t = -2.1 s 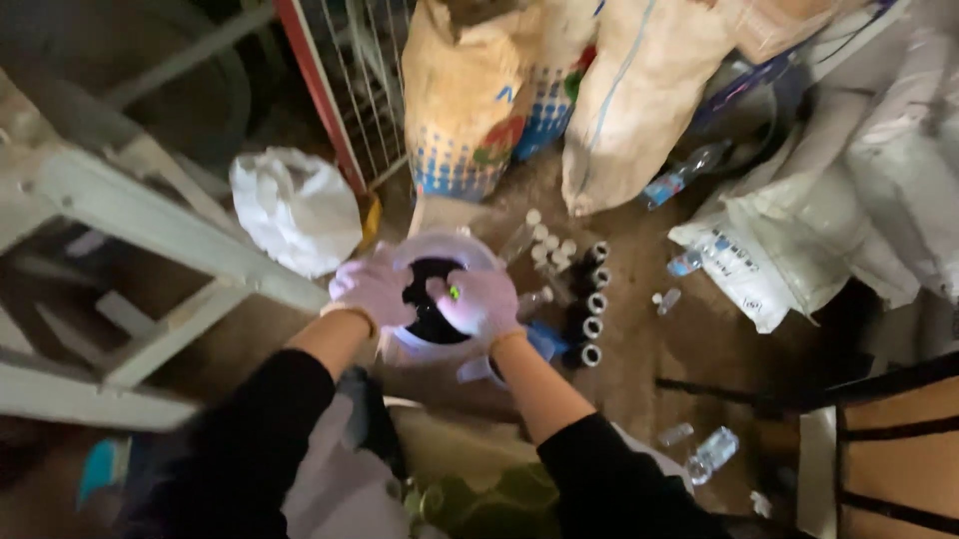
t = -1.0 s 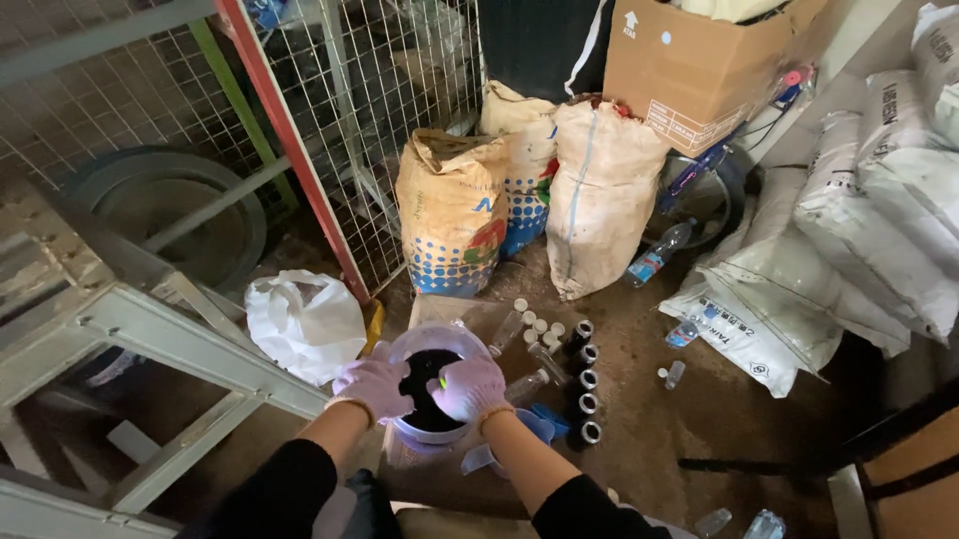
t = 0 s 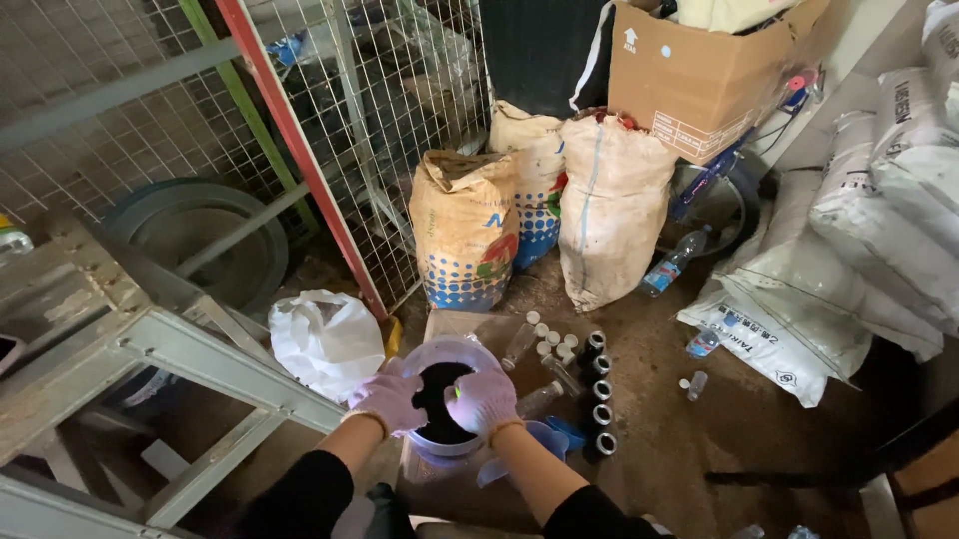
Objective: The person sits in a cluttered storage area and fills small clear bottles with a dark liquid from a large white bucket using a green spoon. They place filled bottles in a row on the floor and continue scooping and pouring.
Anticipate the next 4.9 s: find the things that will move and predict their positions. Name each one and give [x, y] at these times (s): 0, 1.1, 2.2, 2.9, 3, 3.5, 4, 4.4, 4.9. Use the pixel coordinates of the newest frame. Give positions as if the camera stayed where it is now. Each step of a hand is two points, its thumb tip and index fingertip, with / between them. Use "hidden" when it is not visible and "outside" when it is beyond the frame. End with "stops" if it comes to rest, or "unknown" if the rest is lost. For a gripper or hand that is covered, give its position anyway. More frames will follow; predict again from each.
right hand: [446, 395]/[462, 399] [432, 381]/[457, 410] [443, 374]/[439, 373] [437, 386]/[444, 384] [438, 391]/[448, 389] [438, 386]/[455, 390] [435, 385]/[449, 386] [434, 386]/[449, 394] [435, 378]/[452, 385]

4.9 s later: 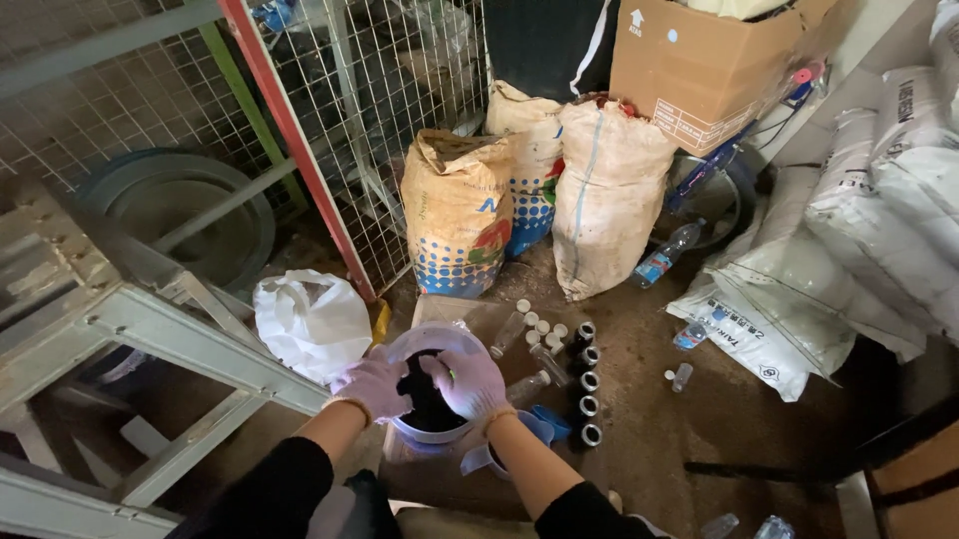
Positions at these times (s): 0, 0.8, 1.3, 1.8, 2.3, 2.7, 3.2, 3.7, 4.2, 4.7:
green spoon: [450, 374] [443, 383] [445, 376] [443, 380] [441, 393] [448, 379] [443, 384] [438, 376] stops
right hand: [422, 364]/[439, 371] [425, 366]/[439, 376] [425, 368]/[442, 375] [425, 376]/[443, 382] [422, 385]/[437, 388] [417, 373]/[432, 375] [423, 393]/[434, 385] [416, 376]/[424, 369] [421, 378]/[433, 375] [428, 377]/[439, 375]

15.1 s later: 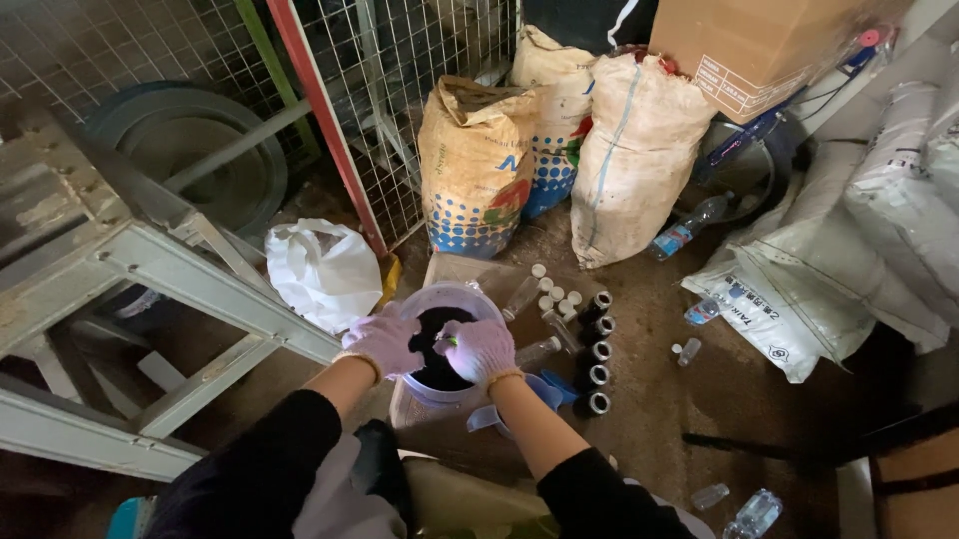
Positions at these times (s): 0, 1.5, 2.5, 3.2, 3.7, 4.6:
left hand: [419, 359]/[418, 333] [422, 351]/[410, 319] [422, 364]/[417, 333] [421, 360]/[416, 328] [422, 356]/[406, 321] [423, 351]/[392, 310]

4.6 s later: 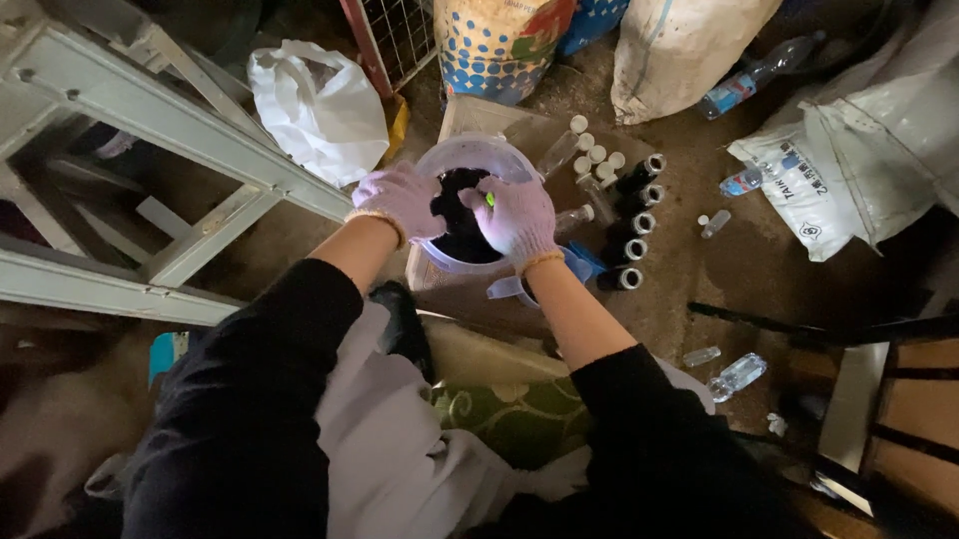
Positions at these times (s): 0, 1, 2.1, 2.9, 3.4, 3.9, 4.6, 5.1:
left hand: [439, 216]/[404, 166] [436, 220]/[431, 190] [435, 218]/[422, 191] [437, 228]/[426, 197] [440, 224]/[430, 191] [436, 208]/[407, 168] [432, 212]/[406, 174] [437, 221]/[418, 185]

